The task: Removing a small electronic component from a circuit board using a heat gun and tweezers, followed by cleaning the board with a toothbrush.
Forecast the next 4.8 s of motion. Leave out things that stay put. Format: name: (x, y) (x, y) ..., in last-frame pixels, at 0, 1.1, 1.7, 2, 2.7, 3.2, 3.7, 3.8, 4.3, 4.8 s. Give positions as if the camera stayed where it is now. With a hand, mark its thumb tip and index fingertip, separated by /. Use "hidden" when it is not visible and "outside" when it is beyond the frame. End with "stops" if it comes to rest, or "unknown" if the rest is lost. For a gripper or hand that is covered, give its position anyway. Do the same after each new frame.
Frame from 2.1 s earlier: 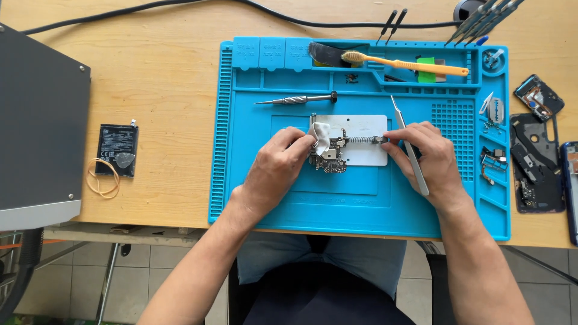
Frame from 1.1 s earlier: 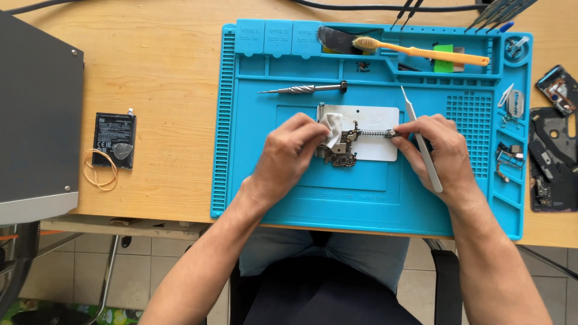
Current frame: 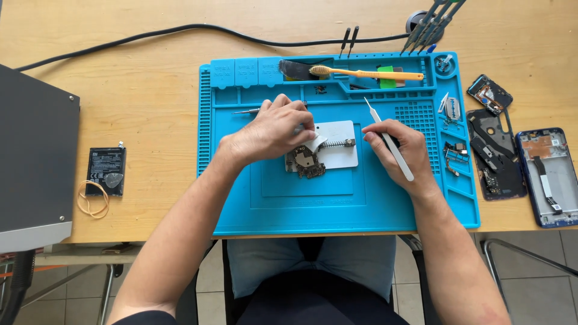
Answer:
small phone circuit board: (305, 162) (307, 210) stops
white cleaning wipe: (314, 143) (292, 191) (293, 189) (293, 189) (293, 189) (293, 189) (293, 189) (300, 192) (330, 247) (322, 231)
metal circuit board holder with spring clamp: (327, 144) (326, 144) (342, 125) (237, 105) (120, 110) stops
silver tweezers: (389, 142) (379, 142) (395, 134) (276, 96) (113, 72) (167, 70) (322, 150) stops
left hand: (315, 138)/(308, 139) (283, 190)/(275, 178) (203, 222)/(195, 213) (113, 211)/(100, 202) (105, 204)/(102, 198) (105, 201)/(97, 186) (271, 202)/(267, 177) (287, 196)/(287, 175) (321, 250)/(318, 213) (318, 272)/(327, 272)
right hand: (370, 131)/(362, 133) (357, 145)/(356, 138) (369, 126)/(375, 115) (263, 95)/(260, 83) (114, 80)/(107, 79) (161, 77)/(144, 59) (334, 140)/(315, 129) (341, 139)/(329, 123) (359, 128)/(353, 121) (363, 124)/(358, 120)

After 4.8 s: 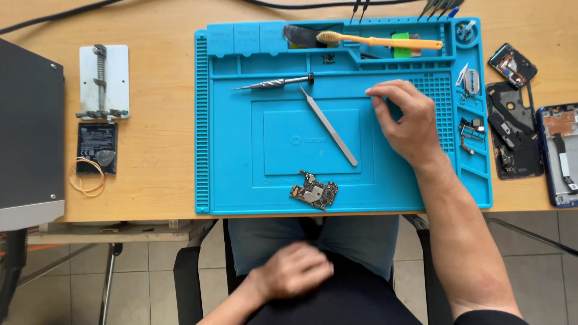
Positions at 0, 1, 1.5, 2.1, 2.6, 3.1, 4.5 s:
white cleaning wipe: (326, 212) (308, 179) (324, 184) (323, 183) (322, 183) (322, 182) (303, 187)
left hand: (321, 253)/(330, 253) (321, 217)/(319, 201) (333, 235)/(334, 190) (329, 235)/(336, 192) (331, 235)/(335, 190) (328, 234)/(332, 187) (315, 223)/(293, 195)
right hand: (373, 97)/(368, 93) (374, 93)/(367, 91) (372, 96)/(367, 92) (373, 96)/(367, 92) (372, 96)/(366, 92) (372, 97)/(367, 92) (324, 218)/(318, 211)

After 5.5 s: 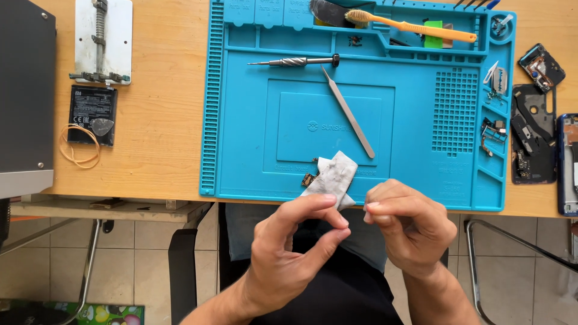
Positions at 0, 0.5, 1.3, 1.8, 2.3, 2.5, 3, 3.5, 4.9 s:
left hand: (349, 235)/(336, 201) (345, 235)/(322, 195) (342, 229)/(339, 195) (346, 232)/(324, 192) (343, 232)/(313, 192) (345, 234)/(314, 195) (346, 235)/(318, 199) (348, 235)/(324, 199) (329, 248)/(318, 211)
right hand: (377, 211)/(371, 208) (363, 224)/(359, 221) (349, 215)/(357, 218) (365, 211)/(360, 207) (393, 219)/(385, 232) (365, 221)/(355, 220) (359, 223)/(349, 217) (354, 226)/(350, 222) (357, 242)/(363, 251)

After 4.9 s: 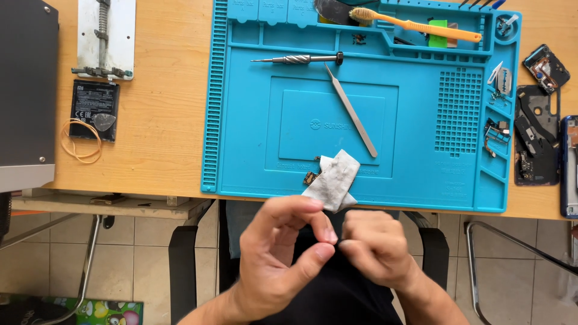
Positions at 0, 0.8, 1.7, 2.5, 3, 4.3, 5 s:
white cleaning wipe: (333, 181) (333, 181) (342, 177) (333, 175) (330, 218) (316, 165) (312, 156)
left hand: (331, 246)/(321, 208) (339, 252)/(308, 200) (352, 220)/(351, 174) (324, 203)/(326, 198) (322, 190)/(323, 185) (393, 215)/(416, 159) (389, 196)/(415, 144)
right hand: (359, 241)/(365, 250) (346, 242)/(339, 235) (393, 173)/(394, 178) (342, 206)/(343, 203) (359, 204)/(370, 210) (481, 191)/(465, 168) (476, 193)/(452, 168)

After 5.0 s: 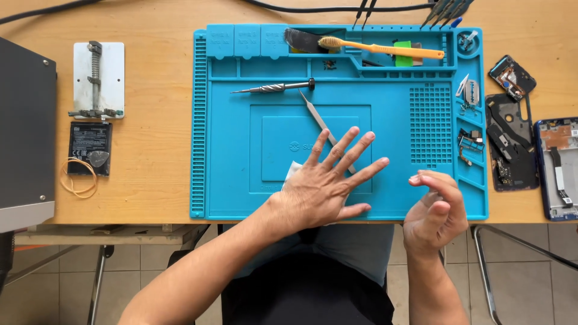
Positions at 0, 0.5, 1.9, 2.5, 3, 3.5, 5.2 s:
white cleaning wipe: (294, 175) (296, 179) (295, 176) (293, 176) (298, 191) (244, 140) (231, 133)
left hand: (370, 209)/(388, 158) (373, 223)/(391, 171) (372, 200)/(389, 153) (375, 210)/(393, 158) (347, 177)/(349, 169) (260, 142)/(251, 115) outside/(372, 316)
right hand: (445, 203)/(425, 179) (441, 204)/(418, 181) (429, 202)/(403, 184) (424, 202)/(398, 183) (412, 200)/(391, 180) (401, 192)/(387, 181) (382, 51)/(378, 34)

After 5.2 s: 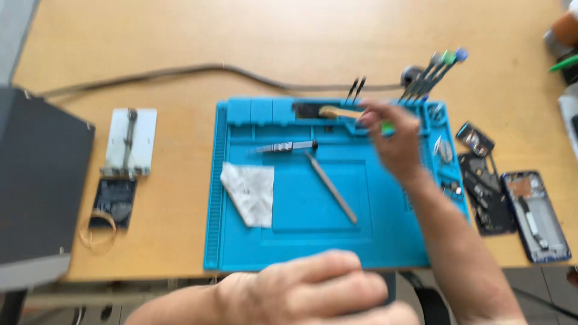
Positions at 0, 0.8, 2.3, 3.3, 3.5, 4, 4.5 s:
small phone circuit board: hidden (329, 209) (332, 178) (340, 209) (343, 217) (348, 224) (342, 216)
left hand: outside (323, 203)/(333, 184) (331, 194)/(324, 157) (325, 206)/(329, 186) (322, 200)/(329, 203) (327, 203)/(331, 204) (325, 191)/(322, 199)
right hand: (372, 124)/(368, 112) (352, 215)/(349, 205) (340, 198)/(345, 168) (358, 228)/(364, 206) (364, 226)/(360, 218) (370, 231)/(364, 223) (361, 227)/(352, 219)

